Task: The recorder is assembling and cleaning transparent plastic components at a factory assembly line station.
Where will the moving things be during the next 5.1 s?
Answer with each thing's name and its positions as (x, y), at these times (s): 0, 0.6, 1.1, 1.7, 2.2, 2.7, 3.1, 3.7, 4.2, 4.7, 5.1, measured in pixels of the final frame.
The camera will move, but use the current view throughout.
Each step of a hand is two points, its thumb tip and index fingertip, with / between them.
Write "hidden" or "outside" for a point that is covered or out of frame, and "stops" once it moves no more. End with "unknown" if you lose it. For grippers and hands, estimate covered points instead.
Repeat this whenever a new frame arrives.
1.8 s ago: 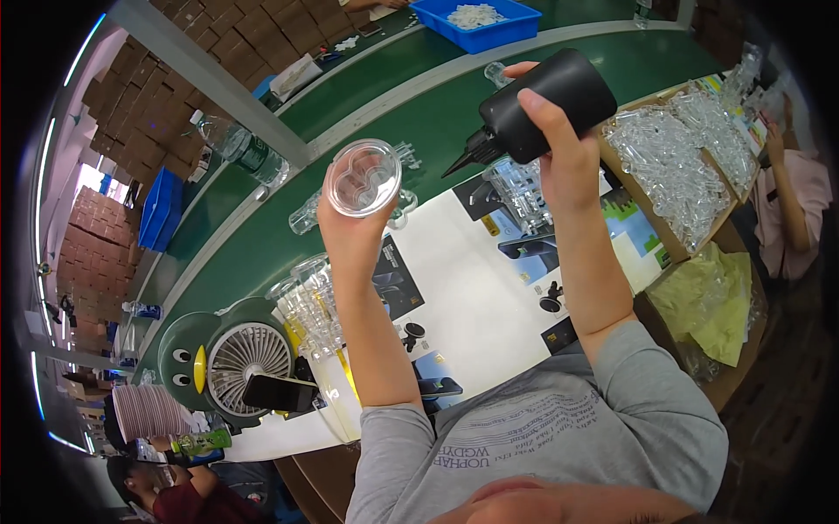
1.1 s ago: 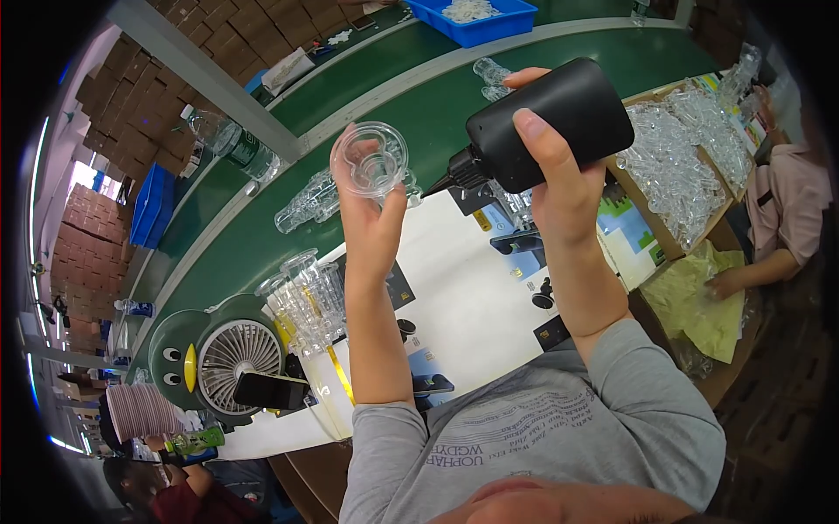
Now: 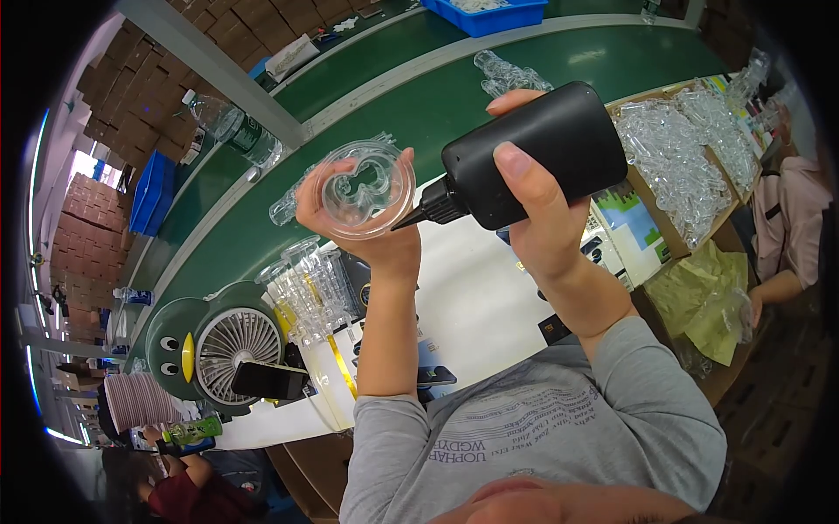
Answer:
black glue bottle: (527, 157) (525, 156) (528, 154) (537, 148) (541, 146) (551, 140) (559, 137) (572, 131) (570, 134) (580, 131) (586, 128)
clear plastic legs piece with round flange: (367, 189) (365, 189) (362, 191) (359, 197) (356, 197) (358, 200) (360, 202) (365, 205) (364, 206) (370, 210) (378, 211)
left hand: (417, 160)/(335, 168) (417, 159)/(334, 168) (413, 160)/(330, 169) (410, 162)/(326, 173) (405, 162)/(322, 175) (407, 164)/(318, 177) (407, 163)/(314, 183) (410, 164)/(319, 182) (411, 164)/(322, 181) (420, 172)/(327, 182) (417, 179)/(339, 180)
right hand: (499, 161)/(507, 107) (502, 153)/(506, 106) (511, 145)/(512, 102) (518, 144)/(530, 96) (525, 136)/(532, 91) (539, 129)/(538, 88) (551, 117)/(548, 79) (572, 110)/(567, 75) (556, 122)/(556, 82) unknown

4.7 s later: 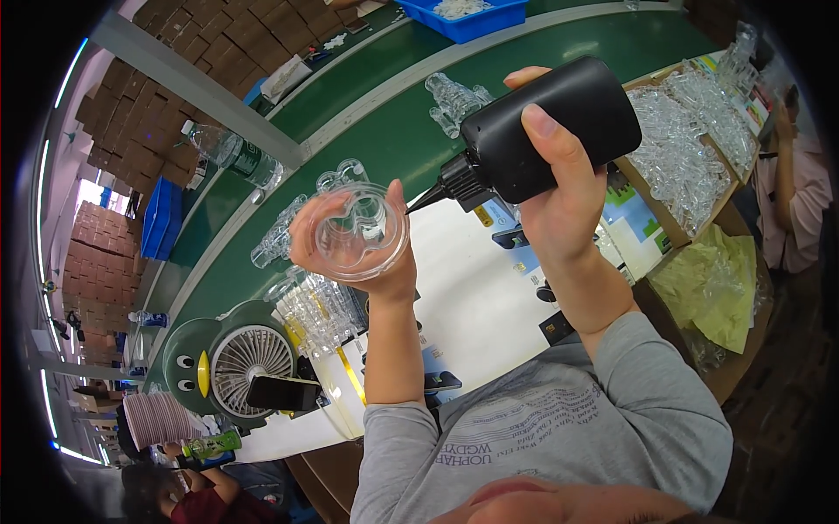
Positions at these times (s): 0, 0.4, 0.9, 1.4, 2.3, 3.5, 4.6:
black glue bottle: (543, 133) (550, 130) (554, 128) (560, 127) (562, 126) (566, 128) (560, 134)
clear plastic legs piece with round flange: (358, 228) (366, 229) (364, 231) (370, 233) (376, 237) (401, 247) (434, 277)
left hand: (403, 188)/(314, 206) (402, 194)/(325, 204) (413, 196)/(315, 207) (407, 198)/(335, 199) (417, 219)/(358, 199) (428, 241)/(397, 212) (452, 284)/(434, 239)

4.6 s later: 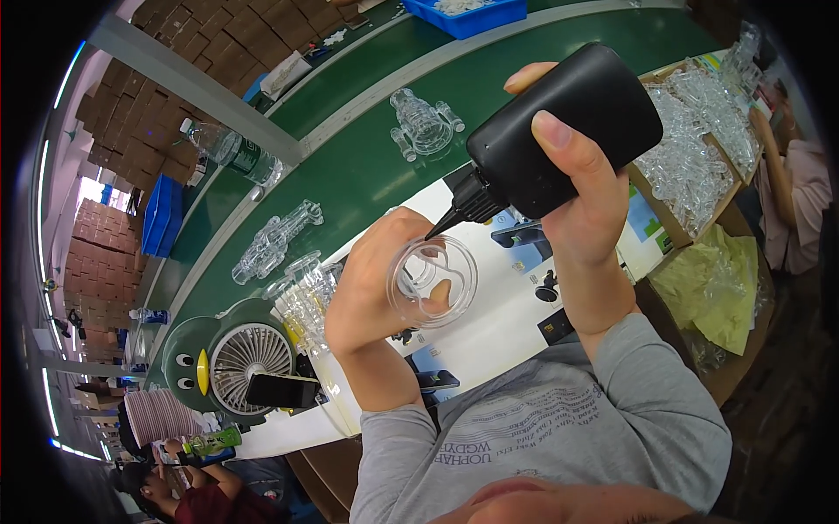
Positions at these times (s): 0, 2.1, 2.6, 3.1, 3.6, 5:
black glue bottle: (557, 135) (504, 177) (492, 200) (496, 191) (505, 171) (383, 291)
clear plastic legs piece with round flange: (430, 278) (457, 317) (457, 320) (455, 319) (447, 319) (355, 198)
left hand: (448, 285)/(430, 240) (449, 347)/(467, 286) (445, 345)/(464, 280) (449, 346)/(465, 287) (439, 346)/(443, 286) (375, 213)/(345, 182)
right hand: (537, 128)/(531, 76) (480, 202)/(456, 150) (462, 241)/(434, 185) (469, 223)/(439, 173) (484, 188)/(460, 137) (361, 253)/(341, 193)

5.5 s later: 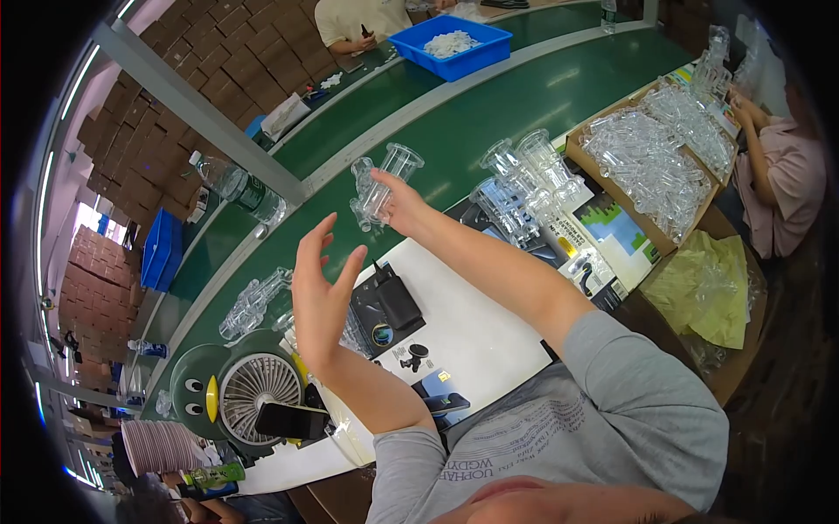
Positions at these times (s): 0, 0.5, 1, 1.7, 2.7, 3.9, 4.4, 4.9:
clear plastic legs piece with round flange: (387, 183) (391, 181) (377, 277) (414, 236) (413, 274) (420, 283) stops
clear plastic figure body with arms: (366, 190) (351, 176) (315, 212) (281, 281) (300, 291) (302, 299) stops
right hand: (372, 174)/(371, 175) (374, 180)/(373, 179) (380, 268)/(361, 248) (425, 284)/(408, 236) (438, 309)/(422, 261) (438, 319)/(415, 270) stops

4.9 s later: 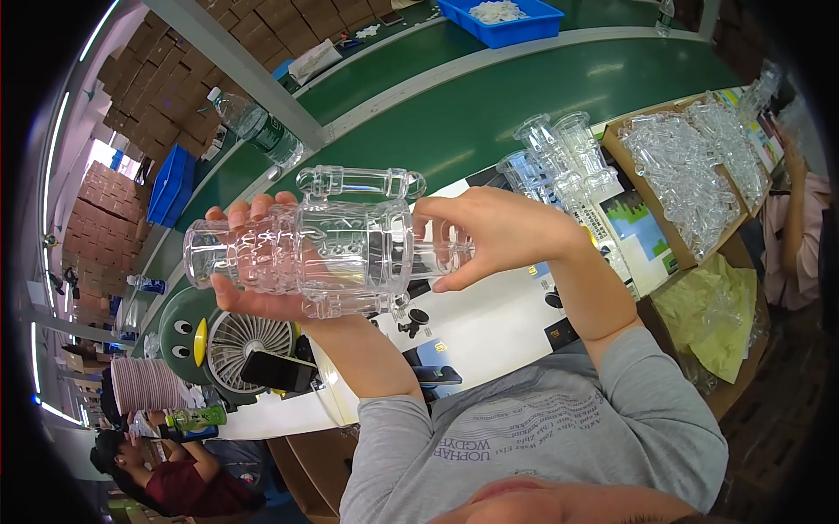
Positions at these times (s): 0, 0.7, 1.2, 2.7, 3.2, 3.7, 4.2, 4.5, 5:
clear plastic legs piece with round flange: (437, 249) (439, 334) (436, 364) (420, 152) (431, 142) (417, 155) stops
clear plastic figure body with arms: (305, 249) (297, 380) (319, 417) (360, 175) (373, 162) (318, 189) stops
clear plastic legs piece with round flange: hidden hidden hidden (306, 289) (306, 289) (311, 289) (156, 302) (180, 275) (185, 276)
left hand: (213, 295)/(210, 214) (252, 499)/(161, 408) outside/(186, 461) (200, 421)/(182, 416) (196, 412)/(185, 412) (194, 392)/(180, 389) (303, 228)/(219, 207) (273, 229)/(215, 220) (279, 229)/(206, 217)
right hand: (445, 287)/(428, 233) (431, 322)/(388, 288) (435, 340)/(396, 318) (440, 163)/(428, 146) (447, 152)/(431, 130) (326, 246)/(328, 231) (287, 190)/(288, 172) (345, 184)/(321, 167) (409, 253)/(389, 260)

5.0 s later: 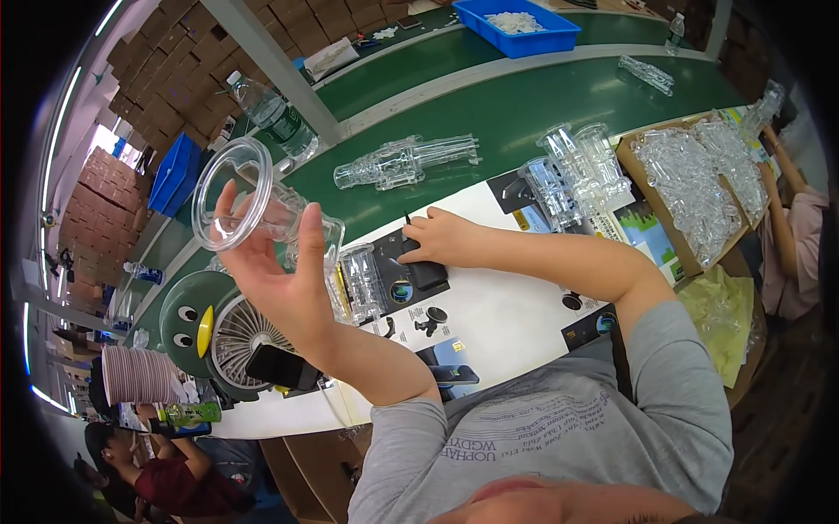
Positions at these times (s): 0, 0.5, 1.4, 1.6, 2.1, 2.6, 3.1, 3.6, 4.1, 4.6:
black glue bottle: (425, 265) (444, 149) (609, 137) (609, 137) (603, 136) (614, 142) (624, 158) (623, 164) (625, 162) (631, 160)
clear plastic legs piece with round flange: (266, 210) (316, 200) (541, 117) (502, 133) (511, 136) (525, 138) (571, 117) (648, 120) (644, 121) (657, 125)
left hand: (318, 207)/(236, 187) (330, 197)/(256, 171) (460, 175)/(396, 136) (440, 173)/(384, 133) (427, 163)/(388, 131) (480, 185)/(417, 136) (474, 168)/(404, 143) (479, 172)/(404, 159) (478, 173)/(405, 163) (482, 178)/(407, 169)
right hand: (427, 251)/(406, 257) (440, 185)/(442, 126) (599, 131)/(589, 94) (598, 130)/(591, 95) (601, 127)/(583, 95) (614, 134)/(595, 98) (624, 150)/(611, 105) (618, 159)/(607, 113) (619, 153)/(611, 111) (630, 152)/(614, 109)

